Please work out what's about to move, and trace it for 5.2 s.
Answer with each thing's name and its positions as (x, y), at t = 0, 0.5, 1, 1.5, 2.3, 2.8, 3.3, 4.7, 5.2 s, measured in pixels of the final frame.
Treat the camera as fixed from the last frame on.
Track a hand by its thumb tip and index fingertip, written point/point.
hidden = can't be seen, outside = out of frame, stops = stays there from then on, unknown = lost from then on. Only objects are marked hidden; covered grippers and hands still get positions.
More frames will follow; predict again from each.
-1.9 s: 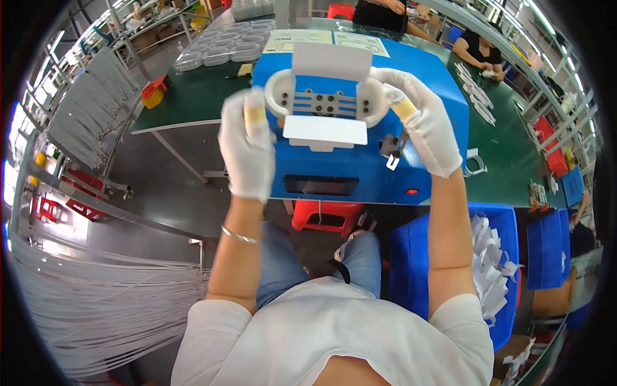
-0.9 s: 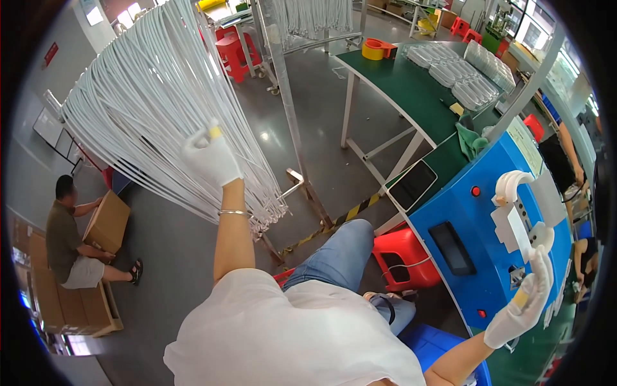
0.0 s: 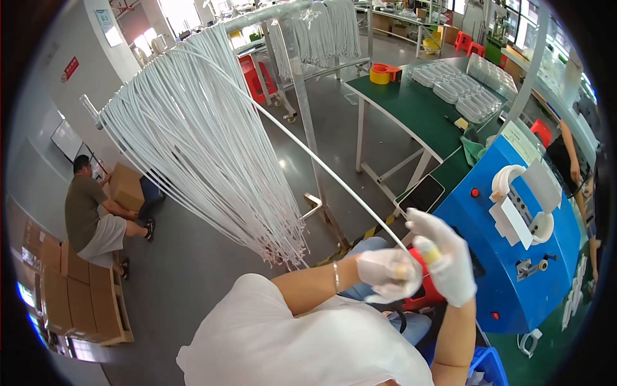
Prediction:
white cable: (297, 141) (302, 147) (327, 221) (418, 279) (483, 317) (497, 324) (510, 348) (491, 348) (505, 335)
left hand: (397, 267)/(380, 285) (390, 287)/(391, 272) (398, 305)/(397, 305) (407, 310)/(440, 270) (492, 177)/(490, 178) (493, 184)/(489, 179) (455, 176)/(461, 150) (400, 308)/(410, 303) (428, 325)/(443, 322)
right hand: (416, 239)/(415, 213) (421, 295)/(415, 303) (430, 297)/(438, 286) (436, 296)/(435, 292) (524, 355)/(518, 355) (547, 345)/(542, 347) (571, 303)/(567, 304) (553, 303)/(545, 312) (549, 292)/(540, 300)

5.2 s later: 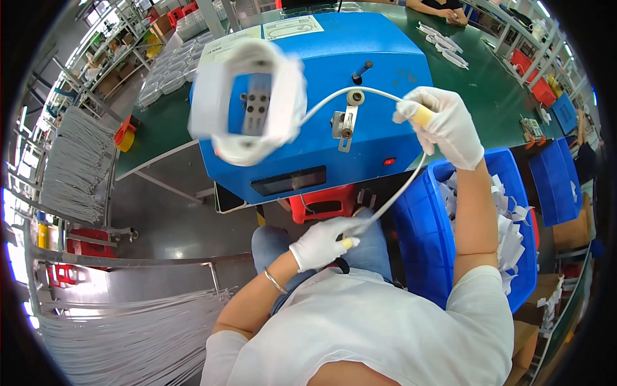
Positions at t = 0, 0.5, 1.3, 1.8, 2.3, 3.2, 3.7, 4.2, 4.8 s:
white cable: (416, 172) (322, 44) (187, 250) (230, 213) (279, 208) (297, 197) (244, 227) (385, 244) (411, 183)
left hand: (353, 244)/(361, 225) (210, 47)/(232, 31) (170, 159)/(200, 160) (164, 152)/(191, 161) (236, 188)/(257, 189) (280, 271)/(299, 271) (189, 166)/(200, 166) (364, 257)/(366, 255) (269, 271)/(269, 272)
right hand: (402, 101)/(403, 115) (345, 15)/(343, 11) (356, 209)/(330, 208) (299, 247)/(284, 239) (349, 214)/(302, 225) (373, 186)/(310, 189) (322, 245)/(296, 251) (420, 178)/(379, 197) (439, 69)/(441, 80)

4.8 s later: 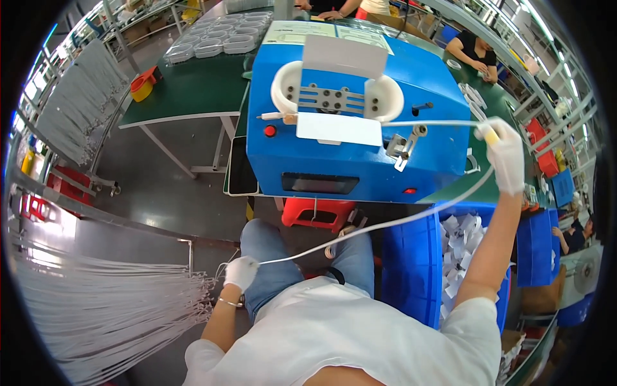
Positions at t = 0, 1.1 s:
white cable: (424, 213) (479, 229)
left hand: (255, 265)/(254, 266) (347, 285)/(352, 280)
right hand: (479, 123)/(477, 132) (493, 149)/(488, 158)

